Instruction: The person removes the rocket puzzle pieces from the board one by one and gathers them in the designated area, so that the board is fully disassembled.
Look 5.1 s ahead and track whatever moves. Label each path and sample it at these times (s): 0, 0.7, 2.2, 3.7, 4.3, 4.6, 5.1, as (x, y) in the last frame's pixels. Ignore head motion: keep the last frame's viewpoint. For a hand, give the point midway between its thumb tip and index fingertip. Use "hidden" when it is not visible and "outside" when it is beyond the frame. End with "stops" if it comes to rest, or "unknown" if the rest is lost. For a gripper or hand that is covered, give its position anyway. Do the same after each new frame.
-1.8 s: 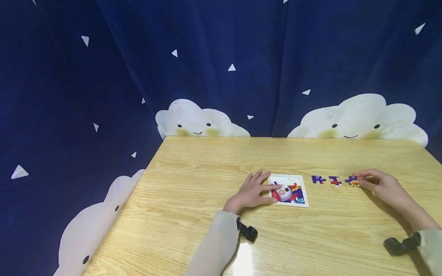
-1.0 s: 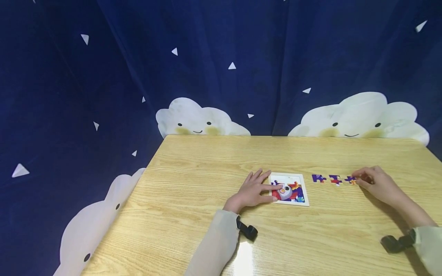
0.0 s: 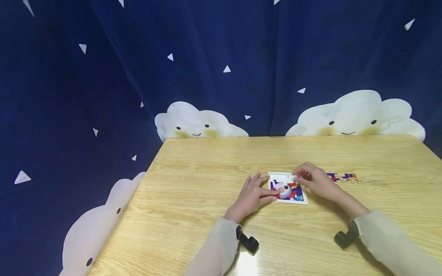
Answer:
purple, white and red puzzle piece: (275, 185) (275, 185) (276, 184) (275, 185) (276, 182) (279, 182) (289, 183)
right hand: (296, 177) (280, 181) (277, 182) (278, 182) (280, 179) (282, 177) (291, 180)

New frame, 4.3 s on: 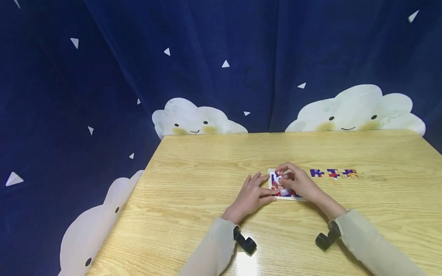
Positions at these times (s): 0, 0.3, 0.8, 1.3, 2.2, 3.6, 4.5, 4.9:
purple, white and red puzzle piece: (276, 179) (279, 179) (289, 180) (299, 182) (316, 187) (319, 187) stops
right hand: (280, 176) (282, 174) (291, 177) (301, 179) (319, 183) (322, 183) (321, 182) (309, 183)

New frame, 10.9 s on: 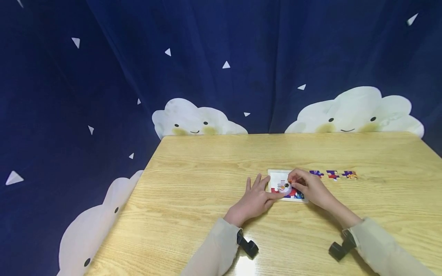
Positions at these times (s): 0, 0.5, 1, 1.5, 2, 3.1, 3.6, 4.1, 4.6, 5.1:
white rocket window puzzle piece: (285, 185) (285, 182) (288, 184) (299, 183) (313, 184) (333, 186) stops
right hand: (292, 182) (292, 178) (296, 179) (306, 178) (320, 180) (339, 182) (343, 182) (343, 184) stops

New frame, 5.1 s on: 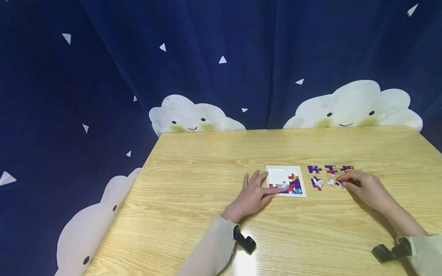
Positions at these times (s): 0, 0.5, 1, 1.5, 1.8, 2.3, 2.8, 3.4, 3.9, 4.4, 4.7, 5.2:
right hand: (341, 181) (341, 181) (336, 181) (318, 181) (306, 181) (295, 180) (294, 180) (294, 180) (294, 179) (296, 180) stops

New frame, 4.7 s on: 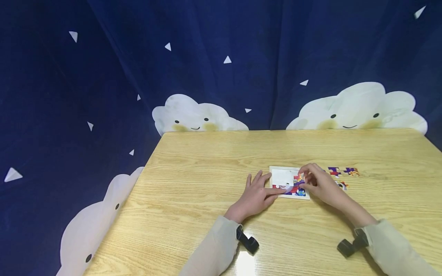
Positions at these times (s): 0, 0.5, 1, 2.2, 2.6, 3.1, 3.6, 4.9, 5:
purple, red and orange edge puzzle piece: (299, 180) (299, 179) (305, 181) (329, 184) (339, 184) (350, 185) (357, 185) (360, 188) (359, 188)
right hand: (300, 179) (300, 177) (307, 178) (334, 179) (343, 180) (354, 180) (361, 180) (365, 185) (364, 185)

